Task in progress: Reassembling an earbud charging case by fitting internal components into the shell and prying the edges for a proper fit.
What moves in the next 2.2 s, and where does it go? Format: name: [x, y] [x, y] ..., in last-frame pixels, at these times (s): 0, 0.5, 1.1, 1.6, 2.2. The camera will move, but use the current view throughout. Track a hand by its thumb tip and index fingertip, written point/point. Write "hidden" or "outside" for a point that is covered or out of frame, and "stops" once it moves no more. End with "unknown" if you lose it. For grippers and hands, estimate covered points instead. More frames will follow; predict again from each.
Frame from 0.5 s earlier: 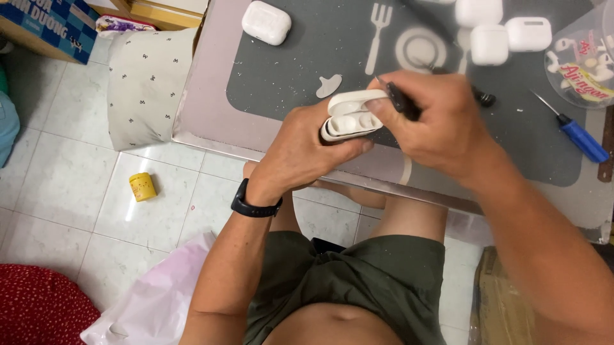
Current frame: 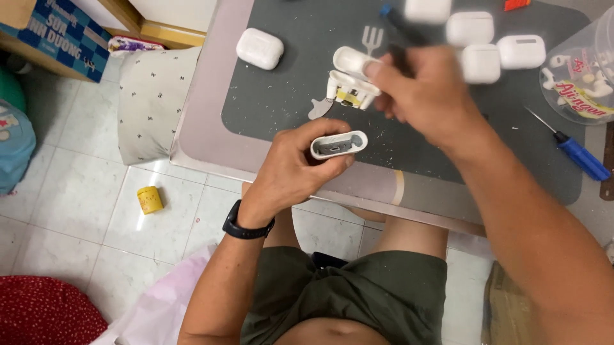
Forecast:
white earbud case outer shell: [339, 146] [329, 134] [340, 141] [331, 137] [340, 153]
white inner case assembly with lid: [353, 80] [346, 88] [360, 95] stops
black pry tool with metal blade: [399, 59] [381, 69] [420, 143] [470, 239] [436, 150]
left hand: [346, 158]/[348, 143] [331, 144]/[344, 120] [344, 142]/[350, 118] [348, 153]/[336, 129] [338, 162]/[347, 145]
right hand: [367, 68]/[376, 87] [361, 72]/[372, 101] [498, 275]/[472, 293] [425, 195]/[411, 171] [424, 158]/[435, 128]

